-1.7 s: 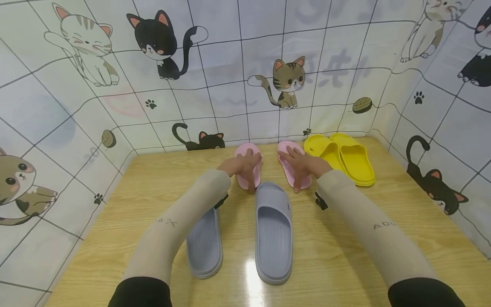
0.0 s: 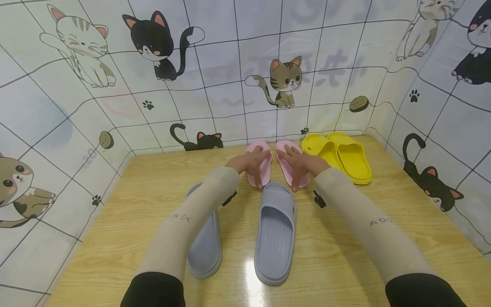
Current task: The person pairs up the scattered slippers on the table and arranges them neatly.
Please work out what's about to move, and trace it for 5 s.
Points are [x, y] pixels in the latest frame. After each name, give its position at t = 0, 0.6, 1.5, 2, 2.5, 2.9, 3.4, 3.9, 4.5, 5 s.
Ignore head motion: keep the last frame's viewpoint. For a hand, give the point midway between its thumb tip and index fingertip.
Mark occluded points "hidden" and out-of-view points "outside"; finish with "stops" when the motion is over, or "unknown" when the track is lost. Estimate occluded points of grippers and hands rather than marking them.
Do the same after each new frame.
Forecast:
gray slipper: [275, 233] [275, 233] [275, 233] [275, 233] [275, 233] [275, 233] [274, 229] [274, 236] [262, 241] [251, 228]
left hand: [270, 168] [271, 168] [275, 167] [266, 160] [237, 168] [218, 180] [212, 198] stops
right hand: [287, 170] [286, 169] [290, 167] [293, 165] [282, 176] [275, 190] [273, 198] [271, 208] [250, 219] [237, 203]

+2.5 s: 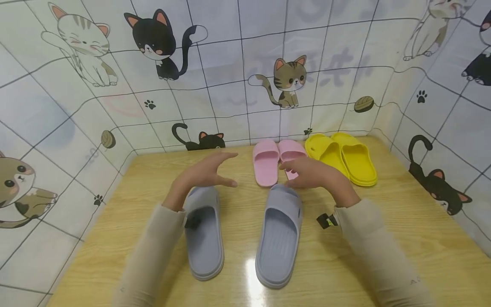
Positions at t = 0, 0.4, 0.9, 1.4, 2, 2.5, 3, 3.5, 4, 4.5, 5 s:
gray slipper: [204, 232] [204, 232] [204, 233] [204, 233] [203, 233] [204, 231] [206, 226] [208, 220] [210, 217] [209, 217] [209, 208]
gray slipper: [279, 235] [279, 235] [278, 237] [278, 243] [266, 248] [255, 233] [243, 215] [241, 211] [242, 210] [242, 210] [240, 202]
left hand: [240, 169] [220, 181] [214, 199] [213, 200] [213, 200] [214, 198] [215, 195] [217, 192] [218, 189] [211, 192] [207, 185]
right hand: [286, 177] [278, 192] [276, 200] [274, 210] [252, 221] [240, 204] [235, 191] [233, 190] [230, 221] [233, 226] [231, 217]

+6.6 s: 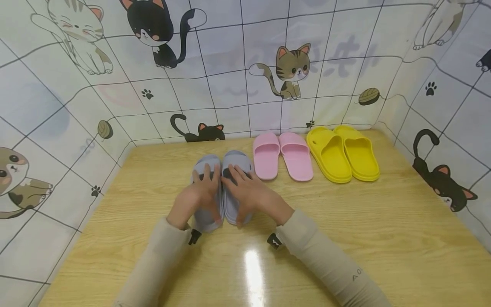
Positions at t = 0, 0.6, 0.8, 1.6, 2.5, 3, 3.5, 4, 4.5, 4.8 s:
gray slipper: [207, 193] [208, 184] [207, 183] [208, 180] [210, 177] [209, 175] [210, 174] [210, 173] stops
gray slipper: [237, 188] [236, 183] [236, 182] [236, 179] [237, 176] [237, 174] [237, 173] [237, 171] stops
left hand: [223, 192] [220, 186] [220, 185] [218, 181] [217, 181] [217, 180] [216, 178] stops

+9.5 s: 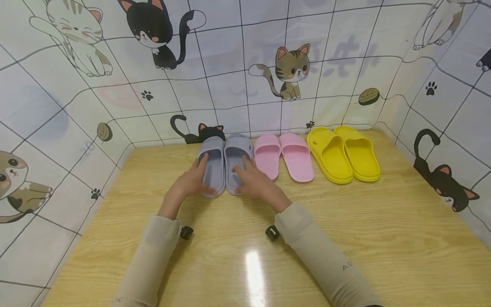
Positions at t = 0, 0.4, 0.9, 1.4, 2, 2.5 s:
right hand: [237, 181] [237, 182] [237, 180] [244, 166] [250, 159] [254, 158]

